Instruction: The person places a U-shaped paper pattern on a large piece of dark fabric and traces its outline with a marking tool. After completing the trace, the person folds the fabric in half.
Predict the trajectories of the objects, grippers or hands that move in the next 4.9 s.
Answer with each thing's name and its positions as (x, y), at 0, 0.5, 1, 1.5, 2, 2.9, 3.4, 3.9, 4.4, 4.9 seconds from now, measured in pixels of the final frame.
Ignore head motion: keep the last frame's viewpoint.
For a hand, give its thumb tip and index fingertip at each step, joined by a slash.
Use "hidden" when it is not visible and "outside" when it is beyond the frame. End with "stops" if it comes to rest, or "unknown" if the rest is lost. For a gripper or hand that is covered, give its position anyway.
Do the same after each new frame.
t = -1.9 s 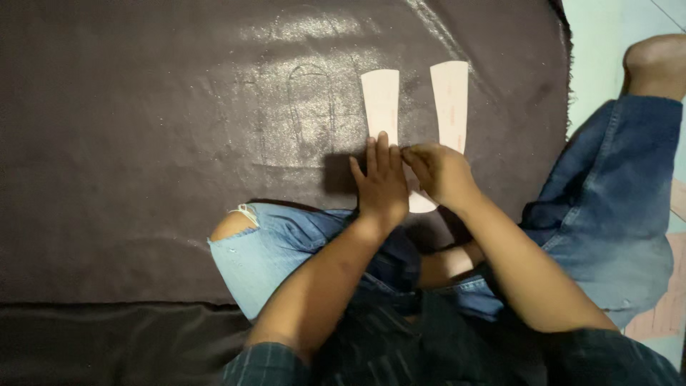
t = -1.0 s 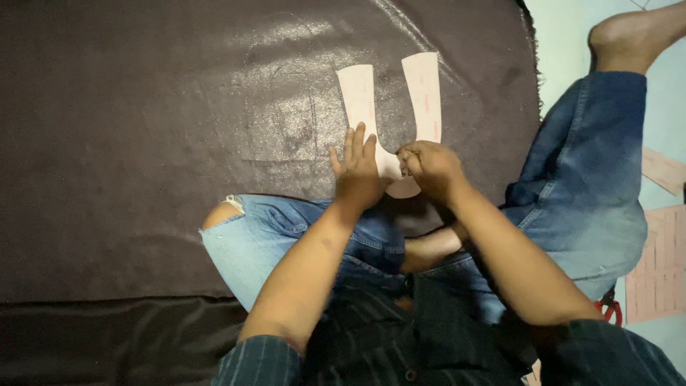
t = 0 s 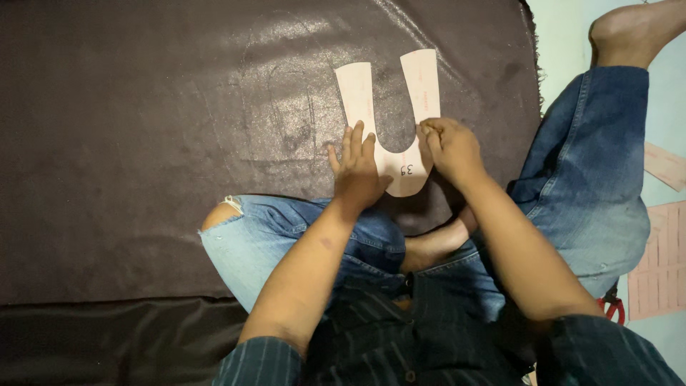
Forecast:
small metal marking tool: (420, 128) (381, 141) (421, 116) (417, 109) (422, 134) (410, 71) (418, 154) (420, 111) (409, 68) (434, 58)
left hand: (390, 181)/(370, 135) (393, 176)/(372, 133) (392, 185)/(372, 137) (392, 190)/(370, 143) (394, 190)/(372, 145) stops
right hand: (430, 129)/(426, 124) (387, 145)/(385, 145) (428, 114)/(426, 115) (424, 107)/(423, 109) (431, 135)/(430, 134) (417, 70)/(415, 68) (420, 159)/(417, 153) (425, 109)/(427, 110) (415, 64)/(415, 61) (435, 53)/(436, 50)

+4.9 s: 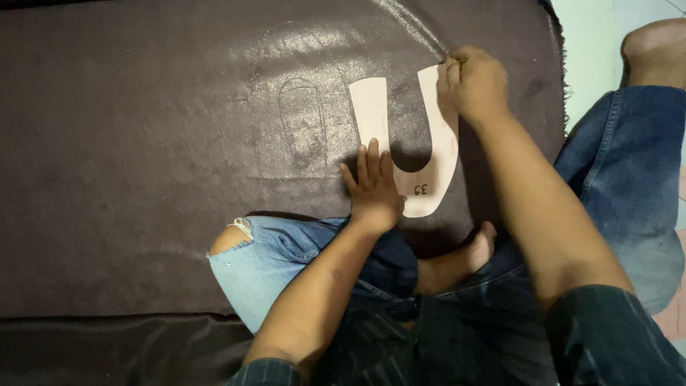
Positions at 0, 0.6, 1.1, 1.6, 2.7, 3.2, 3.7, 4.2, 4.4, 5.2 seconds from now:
small metal marking tool: (448, 60) (432, 76) (406, 75) (428, 67) (439, 69) (442, 107) (438, 100) (441, 101) (430, 159) (427, 161)
left hand: (405, 198)/(383, 151) (404, 162)/(408, 130) (414, 152)/(418, 123) (414, 187)/(420, 123) (417, 188)/(426, 123) (418, 186)/(426, 121) (415, 187)/(423, 123) (413, 185)/(411, 125) (410, 180)/(405, 126) (402, 168)/(380, 121)
right hand: (449, 56)/(450, 52) (443, 67)/(436, 66) (409, 71)/(409, 69) (426, 67)/(427, 64) (443, 67)/(442, 66) (443, 112)/(446, 110) (442, 105)/(443, 101) (444, 105)/(443, 100) (433, 169)/(433, 169) (427, 163)/(424, 161)

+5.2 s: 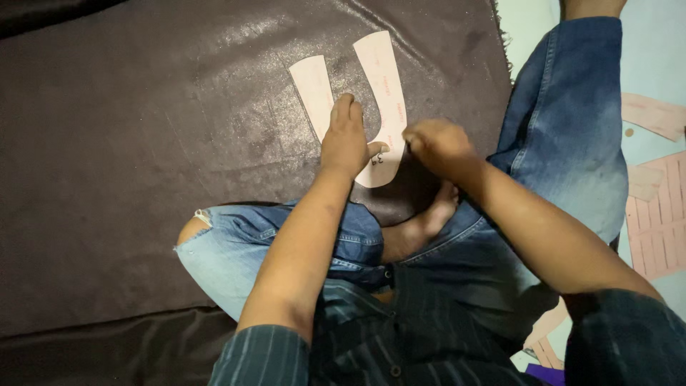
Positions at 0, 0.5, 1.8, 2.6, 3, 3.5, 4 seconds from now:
small metal marking tool: (407, 139) (387, 182) (405, 126) (378, 159) (359, 149) (359, 142) (360, 143)
left hand: (384, 151)/(355, 107) (386, 152)/(359, 106) (348, 147)/(338, 118) (336, 147)/(349, 128) (337, 151)/(355, 127) (347, 146)/(362, 130) (348, 148)/(363, 133)
right hand: (408, 142)/(405, 140) (395, 187)/(388, 184) (408, 125)/(410, 120) (383, 161)/(378, 158) (364, 154)/(363, 151) stops

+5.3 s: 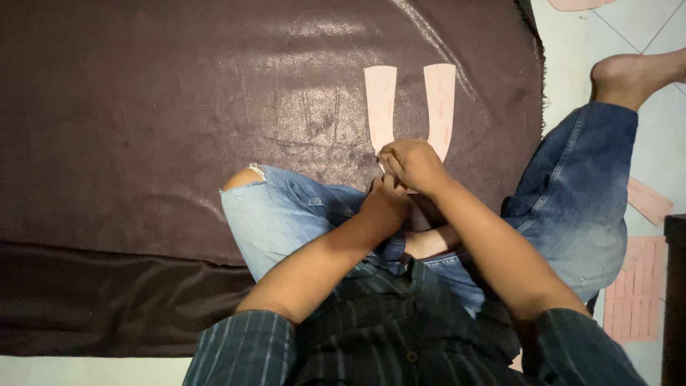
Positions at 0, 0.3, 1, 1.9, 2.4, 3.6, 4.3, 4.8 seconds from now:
U-shaped pink paper pattern marked 39: (383, 127) (383, 127) (383, 127) (383, 127) (383, 127) (383, 127) (368, 167) (375, 141)
small metal marking tool: (381, 157) (382, 156) (375, 134) (381, 151) (379, 130) (382, 173) (395, 146) (403, 136)
left hand: (404, 206)/(402, 195) (403, 207)/(399, 202) (402, 208)/(400, 198) (406, 215)/(405, 203) (409, 219)/(404, 205) (407, 221)/(408, 212) (337, 142)/(336, 134) (307, 140)/(312, 135)
right hand: (382, 154)/(383, 155) (385, 153)/(383, 152) (379, 137)/(377, 134) (385, 151)/(383, 150) (382, 129)/(382, 128) (384, 183)/(392, 178) (392, 146)/(387, 140) (398, 135)/(390, 127)

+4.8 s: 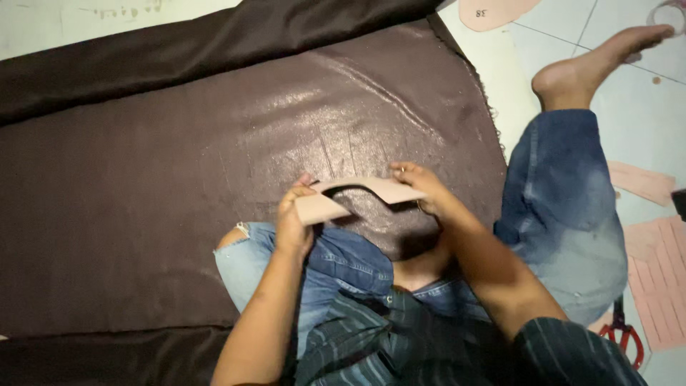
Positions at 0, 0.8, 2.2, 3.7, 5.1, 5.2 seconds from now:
U-shaped pink paper pattern marked 39: (359, 182) (359, 212) (382, 95) (385, 103) stops
small metal marking tool: (400, 169) (499, 62) hidden (446, 154) stops
left hand: (308, 194)/(311, 188) (329, 238)/(327, 237) (360, 195)/(350, 169) (363, 203)/(359, 181) (359, 203)/(358, 180) (357, 206)/(357, 182)
right hand: (394, 170)/(386, 164) (480, 66)/(493, 68) (426, 158)/(432, 143) (437, 158)/(439, 143) stops

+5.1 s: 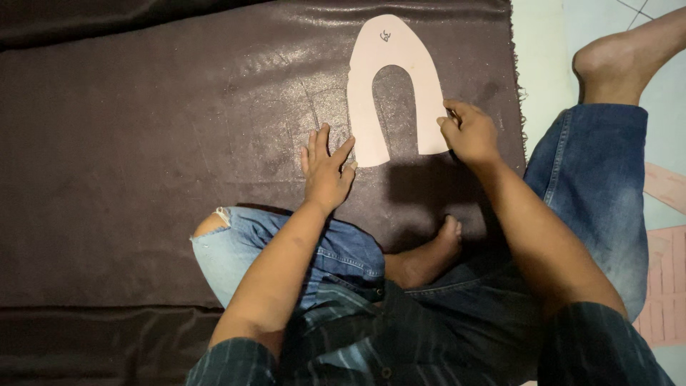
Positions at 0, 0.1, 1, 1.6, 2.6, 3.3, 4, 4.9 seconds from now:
small metal marking tool: (452, 116) (450, 118) (452, 120) (435, 119) (445, 119) (445, 117) stops
left hand: (353, 167)/(353, 141) (351, 170)/(352, 143) (347, 174)/(347, 150) (335, 170)/(334, 145) (349, 173)/(341, 145) (348, 176)/(359, 148) (352, 167)/(362, 147) (381, 150)/(374, 134)
right hand: (442, 120)/(448, 103) (439, 123)/(446, 105) (437, 127)/(446, 108) (422, 126)/(432, 107) (431, 127)/(442, 107) (432, 126)/(441, 107) (432, 124)/(440, 105) (464, 106)/(462, 110)

